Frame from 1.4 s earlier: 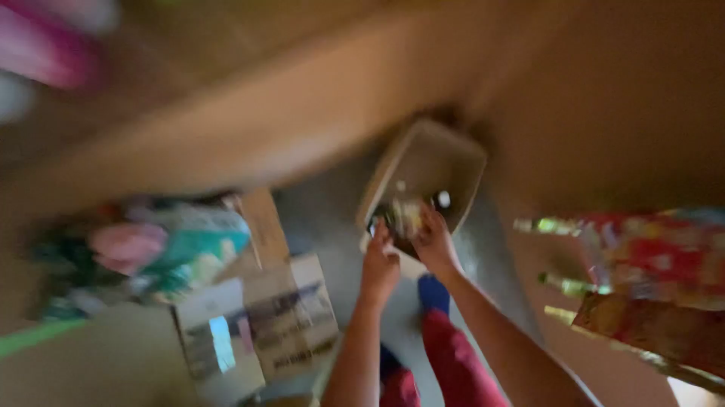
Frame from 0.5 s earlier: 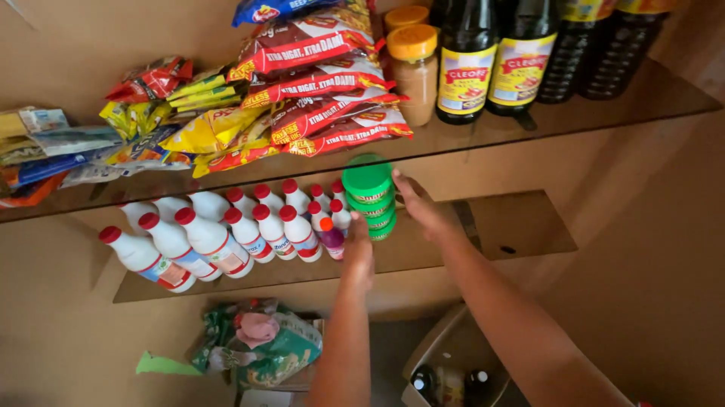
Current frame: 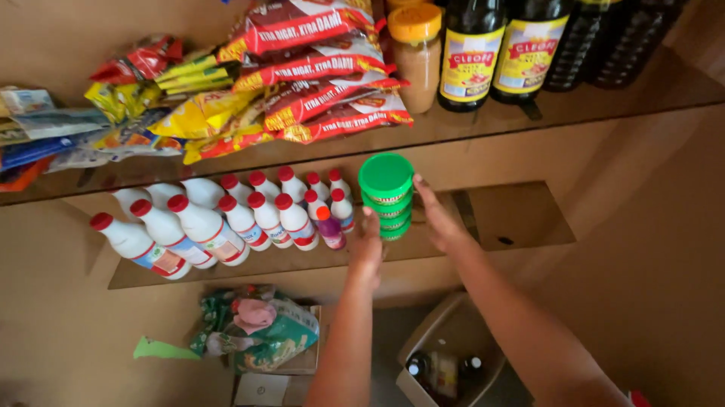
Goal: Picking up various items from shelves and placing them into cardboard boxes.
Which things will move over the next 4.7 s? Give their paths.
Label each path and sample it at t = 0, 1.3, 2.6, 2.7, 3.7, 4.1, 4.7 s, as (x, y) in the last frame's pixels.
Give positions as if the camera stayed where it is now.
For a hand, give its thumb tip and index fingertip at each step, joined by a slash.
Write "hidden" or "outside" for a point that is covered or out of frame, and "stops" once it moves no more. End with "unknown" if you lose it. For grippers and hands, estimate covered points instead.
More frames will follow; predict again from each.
stack of green tubs: (387, 196) (462, 317) (424, 353) stops
bunch of blue and red noodle packs: (300, 25) (300, 25) (300, 25) (300, 25) (300, 25) (300, 25) (292, 65)
left hand: (369, 210)/(373, 213) (439, 308)/(442, 302) (425, 369)/(430, 378) (426, 371)/(428, 376) (324, 280)/(333, 251) (293, 221)/(296, 197) (310, 156)/(303, 143)
right hand: (417, 180)/(414, 178) (499, 312)/(475, 301) (451, 376)/(447, 379) (458, 378)/(452, 374) (412, 230)/(395, 222) (358, 130)/(358, 89) (285, 120)/outside

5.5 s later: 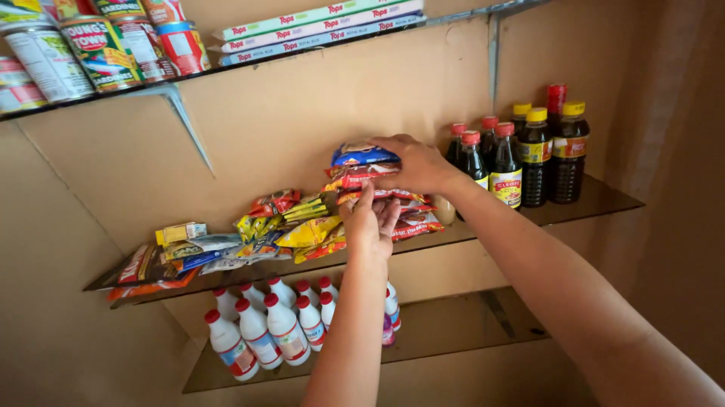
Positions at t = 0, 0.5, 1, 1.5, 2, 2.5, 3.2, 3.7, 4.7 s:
bunch of blue and red noodle packs: (365, 170) (361, 161) (331, 205) outside outside outside outside outside outside
bunch of dark red noodle packs: (412, 219) (412, 219) hidden hidden hidden hidden hidden hidden (386, 199)
left hand: (369, 183)/(367, 191) (353, 172)/(351, 184) (323, 226)/(312, 231) outside outside outside outside outside (388, 230)/(365, 179)
right hand: (378, 188)/(370, 141) (369, 187)/(378, 137) (347, 244)/(360, 178) outside/(246, 400) outside outside outside outside (401, 225)/(409, 202)

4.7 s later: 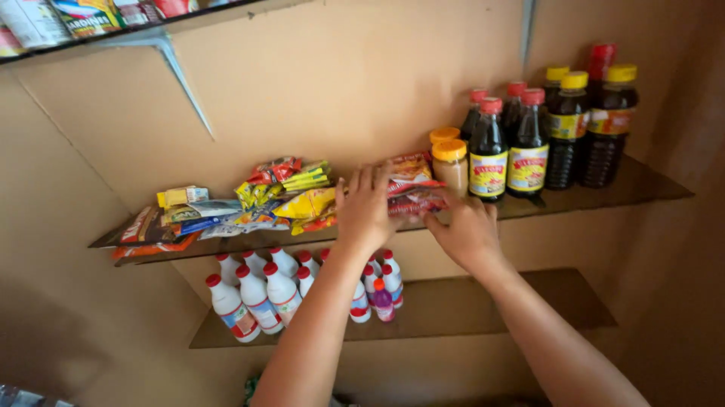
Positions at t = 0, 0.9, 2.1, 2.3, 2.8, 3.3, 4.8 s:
bunch of dark red noodle packs: (410, 187) (388, 144) outside outside outside outside hidden
left hand: (410, 220)/(387, 161) (394, 176)/(357, 142) outside outside outside outside (302, 218)/(318, 216)
right hand: (425, 216)/(437, 189) (413, 220)/(422, 175) outside outside outside outside (290, 209)/(268, 171)

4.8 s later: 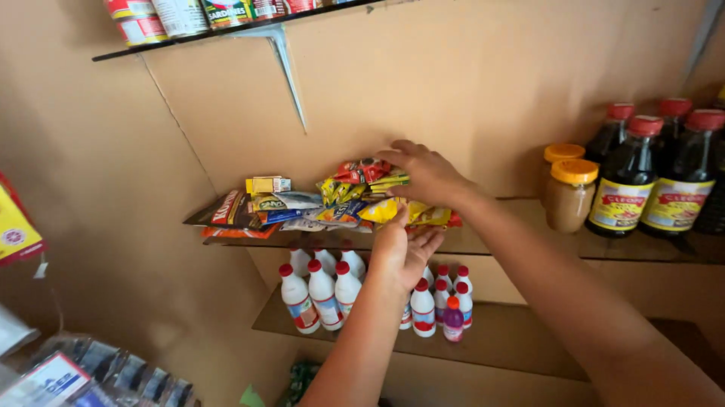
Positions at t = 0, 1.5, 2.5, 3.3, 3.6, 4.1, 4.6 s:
red coffee sachets: (362, 171) (364, 174) (387, 188) (363, 196) (284, 331) outside outside
left hand: (401, 206)/(414, 205) (398, 210)/(403, 202) (376, 224)/(386, 221) (331, 228)/(330, 227) (269, 322)/(282, 312) outside outside
right hand: (392, 194)/(376, 153) (393, 198)/(368, 165) (407, 205)/(394, 178) (396, 209)/(381, 188) (313, 355)/(292, 317) outside outside

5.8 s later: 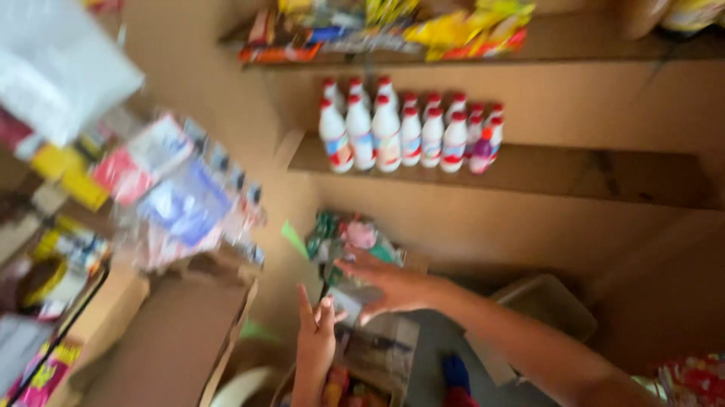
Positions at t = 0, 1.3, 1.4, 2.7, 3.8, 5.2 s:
yellow-green seasoning sachets: (504, 11) (504, 22) (507, 17) (307, 363) outside hidden
yellow pouch: (444, 31) (444, 31) (444, 31) hidden hidden (432, 21)
left hand: (327, 304)/(301, 289) outside/(484, 14) outside/(490, 3) (284, 364)/(279, 355) outside (408, 52)/(407, 57)
right hand: (365, 327)/(336, 262) (547, 13)/(529, 18) (549, 12)/(529, 13) (323, 349)/(313, 338) outside (459, 11)/(444, 2)

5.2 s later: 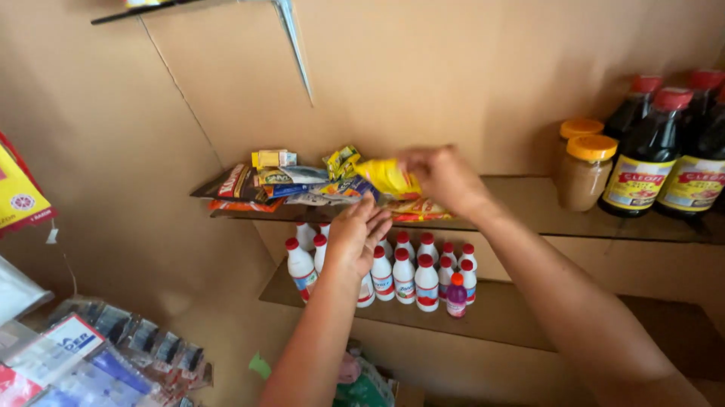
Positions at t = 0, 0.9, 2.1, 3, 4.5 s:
yellow pouch: (389, 176) (296, 311) outside hidden hidden
left hand: (369, 199)/(373, 198) (257, 314)/(274, 289) outside outside (427, 220)/(415, 216)
right hand: (416, 168)/(400, 160) (303, 350)/(299, 310) outside outside (444, 205)/(437, 182)

